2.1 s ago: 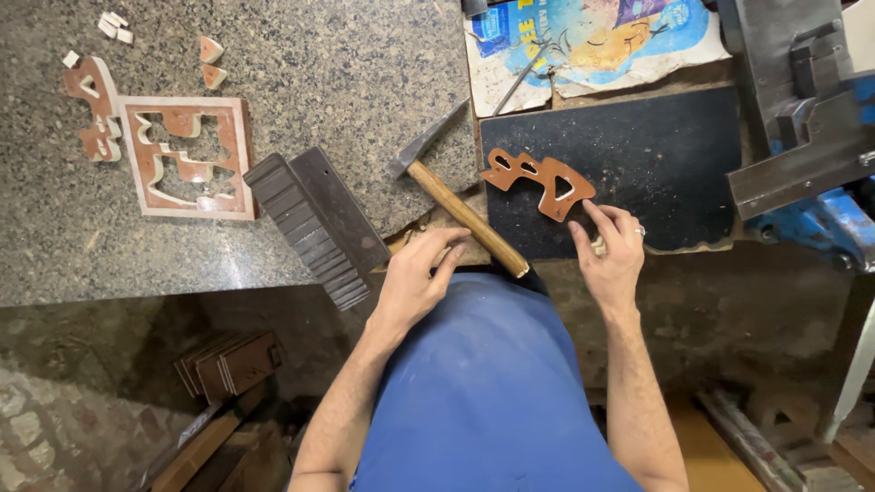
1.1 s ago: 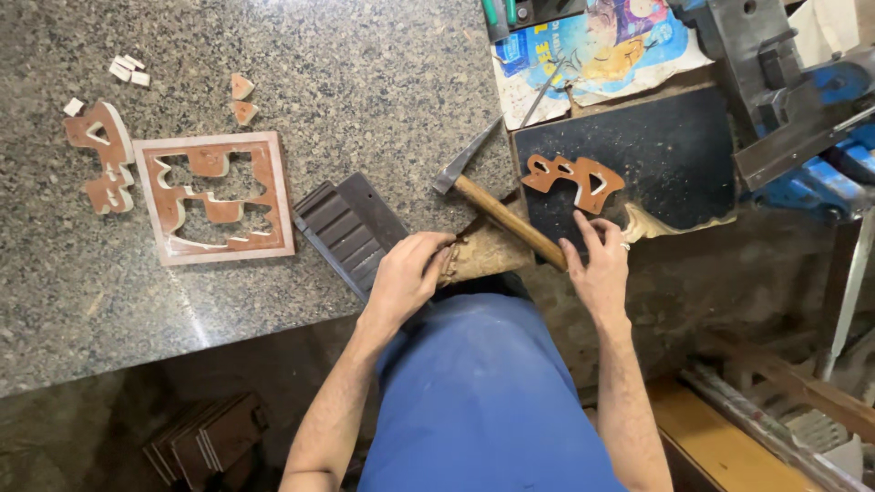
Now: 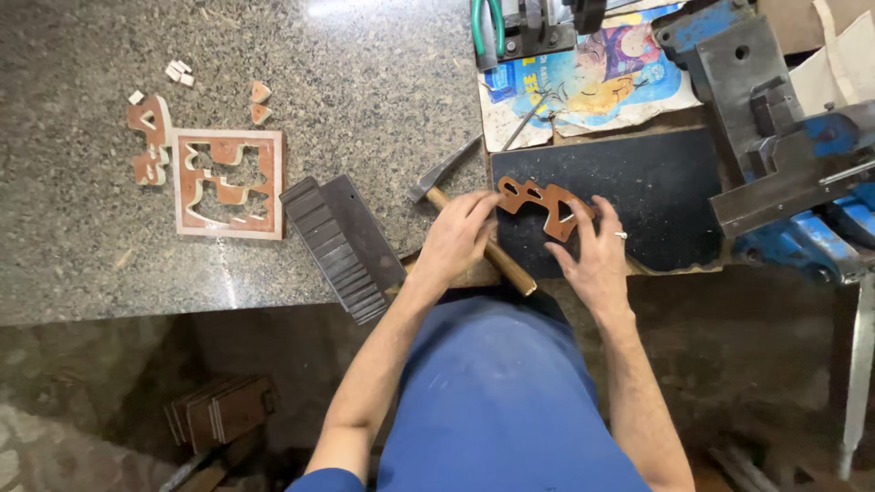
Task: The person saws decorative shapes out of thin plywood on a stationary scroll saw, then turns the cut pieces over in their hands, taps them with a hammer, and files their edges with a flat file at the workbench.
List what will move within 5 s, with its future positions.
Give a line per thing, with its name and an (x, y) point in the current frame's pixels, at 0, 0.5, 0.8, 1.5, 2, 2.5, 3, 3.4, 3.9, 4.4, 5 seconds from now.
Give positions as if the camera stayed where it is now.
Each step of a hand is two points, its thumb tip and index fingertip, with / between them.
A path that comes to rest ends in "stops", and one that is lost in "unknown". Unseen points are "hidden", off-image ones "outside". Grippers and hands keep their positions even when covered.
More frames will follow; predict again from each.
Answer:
brown plywood cutout with triangular hole and steel edging: (543, 201) (566, 206) (568, 207) (569, 206) (568, 201) (569, 202) (566, 204) (566, 203) (568, 203) (564, 204) (564, 193)
left hand: (492, 226)/(500, 197) (515, 228)/(529, 196) (526, 233)/(537, 208) (520, 231)/(539, 207) (523, 234)/(537, 208) (526, 233)/(539, 203) (525, 235)/(538, 213) (520, 236)/(538, 214) (534, 235)/(545, 209) (529, 238)/(540, 214) (546, 208)/(539, 171)
right hand: (551, 246)/(574, 202) (580, 244)/(593, 206) (583, 241)/(584, 211) (594, 245)/(588, 209) (589, 244)/(588, 216) (594, 229)/(602, 205) (582, 227)/(583, 203) (583, 225)/(585, 203) (598, 231)/(585, 203) (588, 233)/(580, 208) (681, 18)/(681, 19)

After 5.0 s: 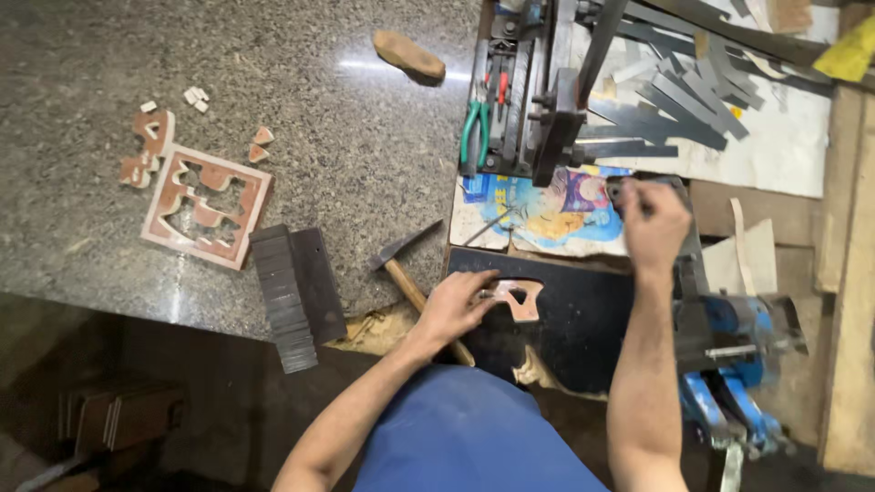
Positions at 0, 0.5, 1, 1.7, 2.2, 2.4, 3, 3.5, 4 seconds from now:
brown plywood cutout with triangular hole and steel edging: (509, 295) (492, 288) (502, 290) (500, 288) (492, 296) (487, 294) (483, 295) (481, 296) (502, 297)
left hand: (491, 303)/(493, 269) (481, 293)/(504, 279) (489, 296)/(518, 285) (490, 296)/(514, 271) (485, 304)/(507, 283) (479, 306)/(500, 287) (479, 305)/(492, 283) (478, 303)/(484, 281) (483, 299)/(497, 267)
right hand: (628, 184)/(628, 184) (651, 108)/(649, 103) (655, 111)/(658, 103) (636, 110)/(654, 107) (629, 115)/(653, 103) (632, 126)/(645, 112) (625, 126)/(633, 111) (636, 118)/(660, 121) (683, 81)/(701, 68)

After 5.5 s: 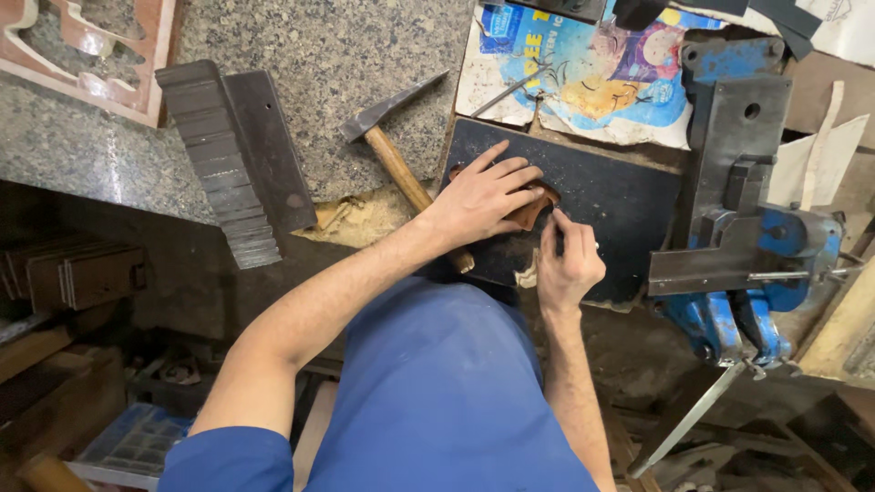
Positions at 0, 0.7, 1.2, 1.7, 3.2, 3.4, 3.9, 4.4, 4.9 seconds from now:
brown plywood cutout with triangular hole and steel edging: (520, 202) (524, 205) (529, 199) (529, 193) (531, 188) (532, 188) (528, 191) (531, 187) (559, 184)
small dark rectangular steel strip: (558, 225) (555, 221) (560, 230) (567, 240) (579, 242) (571, 223) (559, 199) (587, 254) (572, 246)
left hand: (515, 229)/(539, 192) (526, 224)/(542, 192) (525, 223)/(544, 186) (522, 219)/(541, 183) (526, 216)/(546, 175) (525, 213)/(546, 173) (529, 211)/(546, 173) (529, 214)/(547, 175) (557, 190)/(557, 143)
right hand: (553, 217)/(559, 212) (550, 212)/(552, 209) (557, 226)/(558, 219) (562, 232)/(567, 224) (580, 240)/(582, 231) (565, 214)/(568, 203) (557, 192)/(559, 187) (587, 251)/(588, 239) (573, 256)/(585, 243)

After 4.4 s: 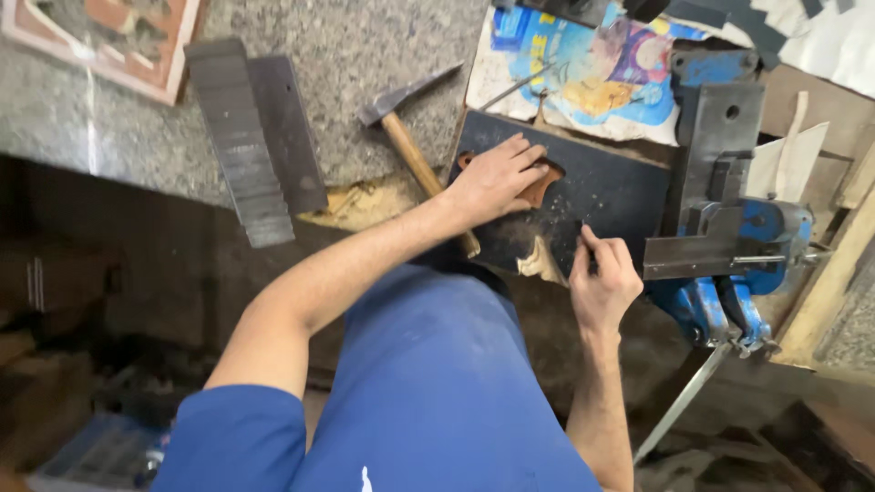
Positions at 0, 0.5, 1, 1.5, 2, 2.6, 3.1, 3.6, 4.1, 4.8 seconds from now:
brown plywood cutout with triangular hole and steel edging: (530, 182) (559, 177) (556, 179) (561, 190) (564, 174) (568, 176) (570, 177) (572, 171) (572, 167) (572, 164)
small dark rectangular steel strip: (585, 243) (570, 237) (549, 227) (553, 240) (549, 233) (539, 234) (538, 230) (538, 228) (557, 234) (544, 221)
left hand: (528, 207)/(547, 170) (557, 183)/(558, 138) (512, 228)/(526, 186) (513, 233)/(536, 214) (514, 215)/(536, 196) (525, 212)/(543, 186) (526, 208)/(548, 179) (527, 198)/(547, 172) stops
right hand: (585, 240)/(586, 228) (571, 246)/(582, 233) (550, 233)/(557, 230) (554, 241)/(559, 241) (548, 240)/(556, 240) (537, 236)/(541, 230) (534, 234)/(539, 230) (535, 237)/(540, 225) (553, 236)/(559, 228) (543, 222)/(547, 212)

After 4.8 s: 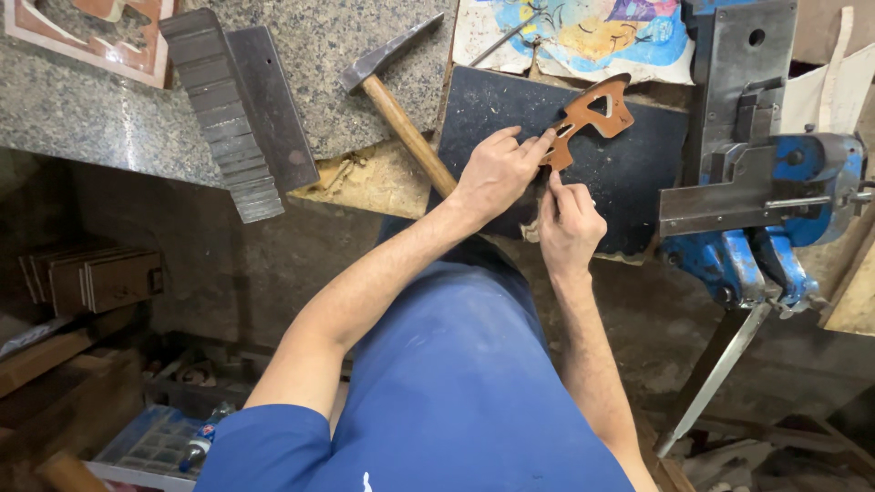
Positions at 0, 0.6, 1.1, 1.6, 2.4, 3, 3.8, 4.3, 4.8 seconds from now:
brown plywood cutout with triangular hole and steel edging: (577, 120) (578, 118) (570, 163) (511, 226) (533, 239) (531, 235) (537, 245) (515, 239) (510, 252)
small dark rectangular steel strip: (550, 184) (585, 199) (585, 193) (585, 185) stops
left hand: (531, 162)/(550, 129) (527, 162)/(547, 135) (525, 182)/(517, 168) (500, 208)/(498, 209) (503, 218)/(503, 217) (497, 274)/(491, 264) (502, 287)/(499, 277) (497, 228)/(503, 225) (489, 250)/(483, 242)
right hand: (550, 186)/(552, 174) (584, 201)/(590, 190) (551, 207)/(588, 164) (505, 239)/(514, 211) (505, 254)/(535, 227) (503, 251)/(532, 220) (507, 261)/(537, 229) (482, 262)/(524, 226) (475, 266)/(518, 235)

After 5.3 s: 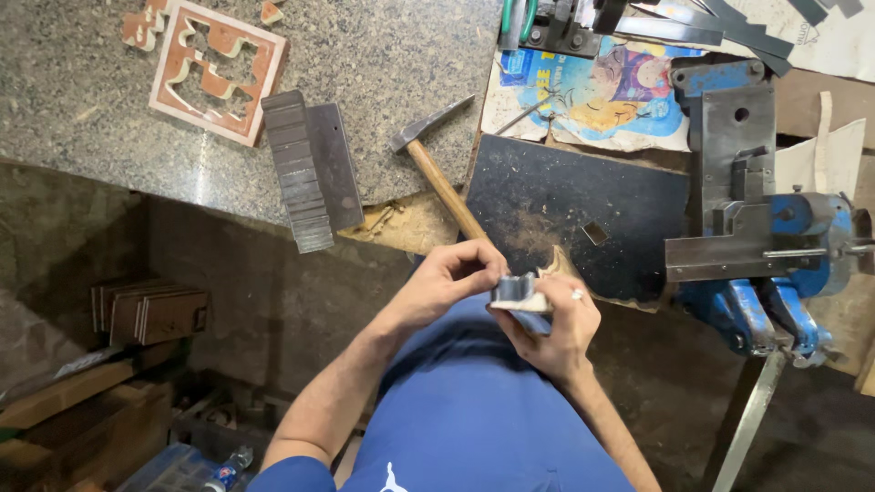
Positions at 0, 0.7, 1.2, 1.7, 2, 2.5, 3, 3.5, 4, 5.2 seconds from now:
brown plywood cutout with triangular hole and steel edging: (520, 295) (513, 254) (537, 265) (534, 275) (539, 273) (519, 267) (516, 267) (502, 229) (510, 227) (518, 253)
left hand: (497, 281)/(497, 280) (513, 227)/(524, 205) (526, 241)/(531, 217) (526, 251)/(522, 230) (531, 248)/(527, 228) (508, 245)/(506, 231) (501, 243)/(502, 234) (467, 190)/(479, 183) (475, 211)/(489, 202) (497, 254)/(494, 241)
right hand: (496, 307)/(532, 282) (547, 298)/(526, 281) (544, 260)/(549, 248) (541, 260)/(546, 253) (547, 260)/(552, 251) (486, 284)/(546, 231) (484, 283)/(534, 237) (512, 291)/(537, 230) (547, 280)/(553, 254) (485, 277)/(540, 216)

